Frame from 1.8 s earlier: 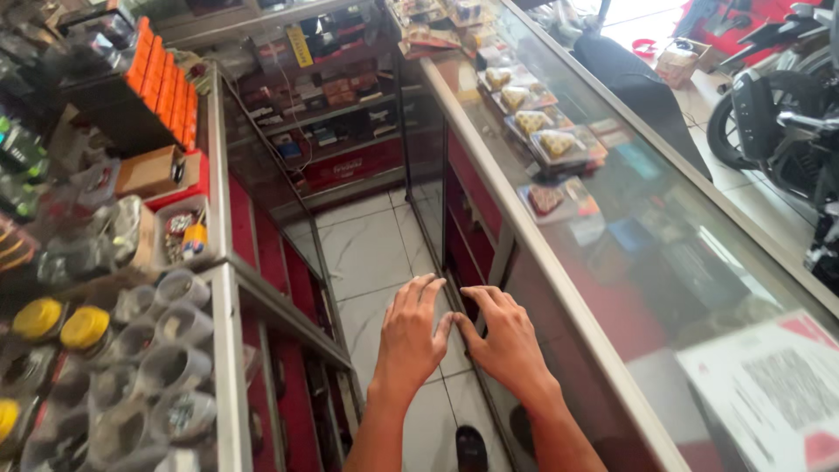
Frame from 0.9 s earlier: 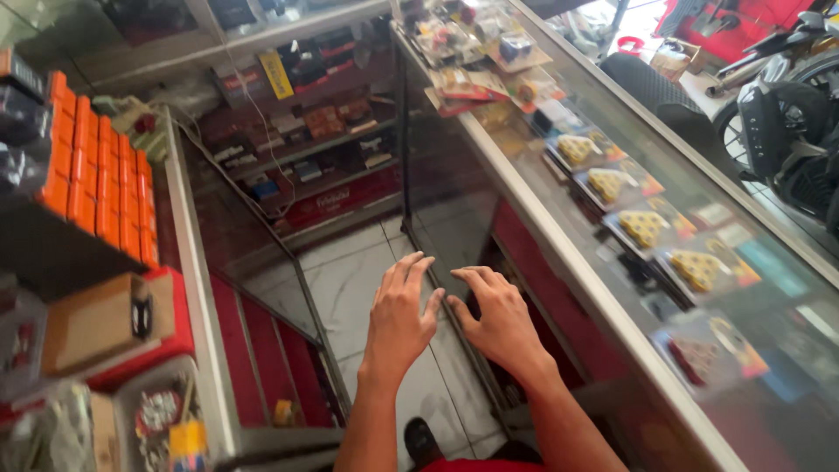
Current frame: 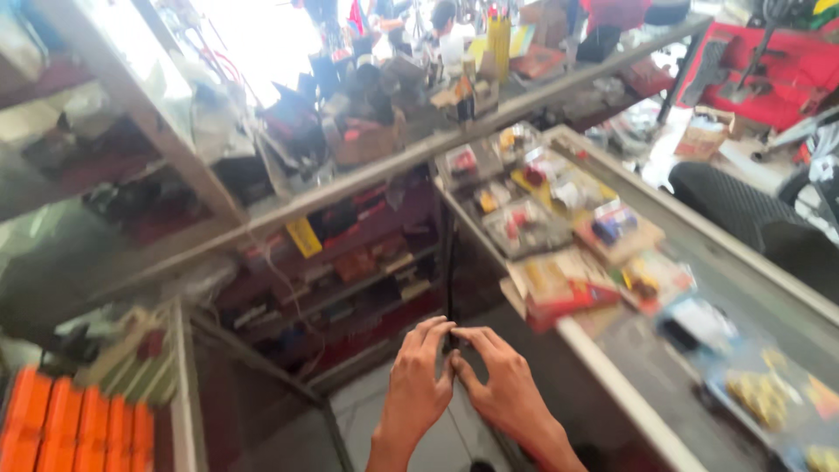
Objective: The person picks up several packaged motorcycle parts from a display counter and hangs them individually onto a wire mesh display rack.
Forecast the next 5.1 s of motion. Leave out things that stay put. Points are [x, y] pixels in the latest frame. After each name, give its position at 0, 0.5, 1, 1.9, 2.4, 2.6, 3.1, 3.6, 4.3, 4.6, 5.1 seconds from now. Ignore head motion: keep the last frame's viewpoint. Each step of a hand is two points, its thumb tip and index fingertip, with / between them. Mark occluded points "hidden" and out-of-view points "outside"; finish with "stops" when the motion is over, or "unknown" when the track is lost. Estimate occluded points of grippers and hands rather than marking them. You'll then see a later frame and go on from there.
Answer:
dark blister pack with yellow metal part: [515, 140] [515, 140] [515, 140] [520, 163] [524, 122] [522, 140] [568, 245] [601, 403] outside outside outside
left hand: [450, 356]/[449, 322] [477, 269]/[484, 239] [500, 164]/[500, 142] [529, 167]/[521, 141] [524, 127]/[519, 96] [522, 148]/[519, 113] [567, 243]/[581, 234] [614, 382]/[623, 402] outside outside outside
right hand: [457, 360]/[456, 331] [479, 292]/[484, 265] [500, 198]/[518, 179] [527, 179]/[540, 168] [543, 128]/[551, 100] [539, 162]/[553, 131] [584, 269]/[610, 243] [622, 439]/[666, 435] outside outside outside

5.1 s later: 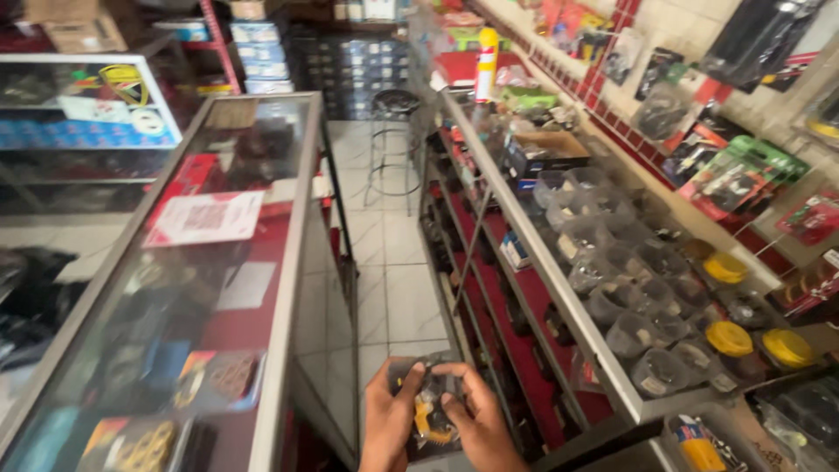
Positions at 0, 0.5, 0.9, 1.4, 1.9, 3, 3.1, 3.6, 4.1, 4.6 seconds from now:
dark blister pack with yellow metal part: [430, 404] [461, 282] [507, 223] [522, 161] [539, 64] outside outside outside outside outside
left hand: [420, 367]/[423, 372] [457, 257]/[457, 262] [510, 201]/[507, 203] [527, 143]/[523, 146] [535, 42]/[535, 50] outside outside outside outside outside
right hand: [440, 396]/[434, 372] [482, 258]/[485, 240] [519, 205]/[516, 210] [537, 151]/[536, 155] [561, 59]/[563, 61] outside outside outside outside outside

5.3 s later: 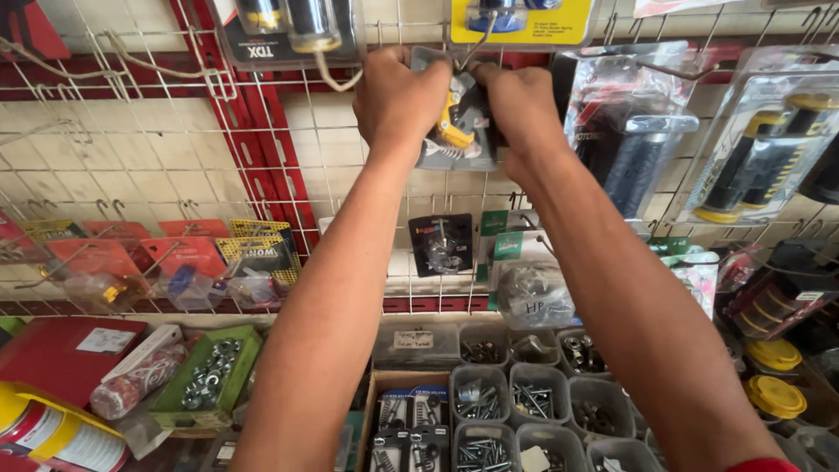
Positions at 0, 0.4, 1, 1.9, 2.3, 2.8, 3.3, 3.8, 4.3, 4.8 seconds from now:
dark blister pack with yellow metal part: [456, 115] [460, 114] [461, 103] [461, 105] [467, 113] [474, 112] [468, 112] [471, 117] [477, 119] [513, 132]
left hand: [443, 61]/[429, 73] [448, 62]/[424, 88] [438, 72]/[415, 57] [441, 125]/[446, 79] [438, 144]/[443, 88] [454, 154]/[440, 99] [449, 145]/[439, 85] [460, 146]/[438, 89] [458, 155]/[439, 95] [445, 228]/[431, 170]
right hand: [475, 66]/[463, 84] [477, 61]/[483, 91] [470, 95]/[512, 82] [462, 145]/[468, 80] [464, 152]/[479, 87] [475, 173]/[493, 99] [466, 157]/[482, 90] [475, 168]/[489, 93] [479, 177]/[502, 99] [473, 234]/[468, 179]

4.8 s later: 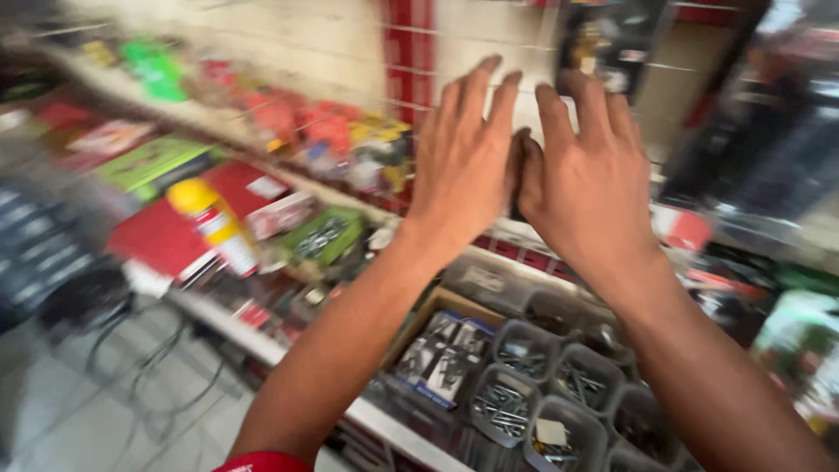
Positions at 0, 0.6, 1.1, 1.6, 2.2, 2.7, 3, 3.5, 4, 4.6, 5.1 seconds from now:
left hand: [514, 140]/[514, 72] [322, 350]/[281, 304] outside unknown
right hand: [533, 147]/[542, 85] [346, 352]/[317, 296] outside unknown

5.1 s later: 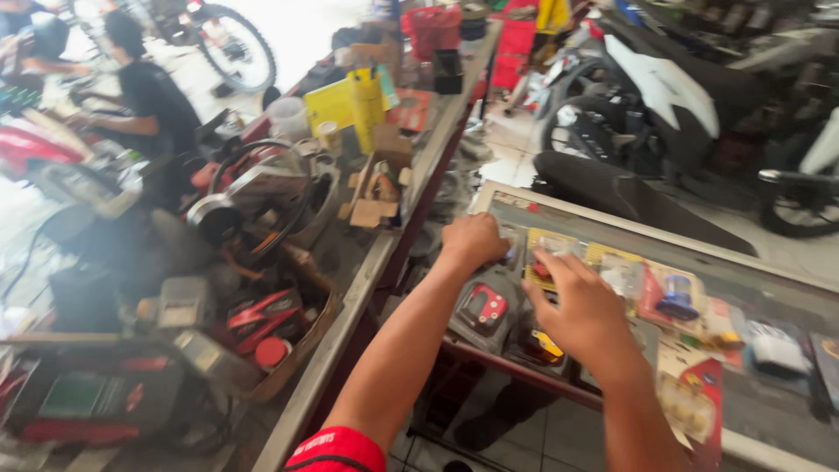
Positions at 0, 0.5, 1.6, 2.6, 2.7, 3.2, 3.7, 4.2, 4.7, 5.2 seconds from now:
grey blister pack with blue metal part: [509, 246] [520, 242] [591, 234] outside outside outside outside outside outside hidden
left hand: [511, 246]/[487, 236] [515, 251]/[489, 249] [554, 225]/[546, 216] [823, 455]/[836, 451] outside outside outside outside unknown
right hand: [528, 285]/[541, 255] [521, 254]/[522, 241] [575, 250]/[601, 230] outside outside outside unknown

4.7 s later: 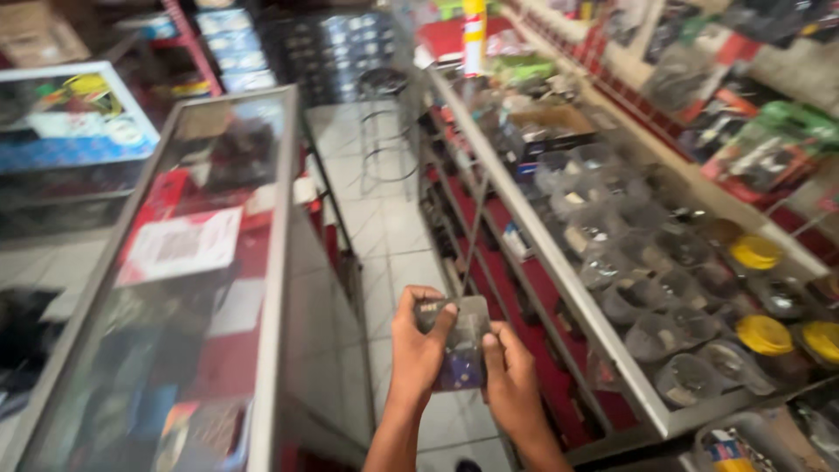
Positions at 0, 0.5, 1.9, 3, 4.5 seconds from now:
grey blister pack with blue metal part: [455, 344] [515, 232] [594, 81] outside outside
left hand: [450, 305]/[440, 300] [518, 203]/[514, 200] [601, 42]/[607, 41] outside outside
right hand: [488, 334]/[475, 335] [542, 231]/[531, 231] [612, 100]/[618, 98] outside outside

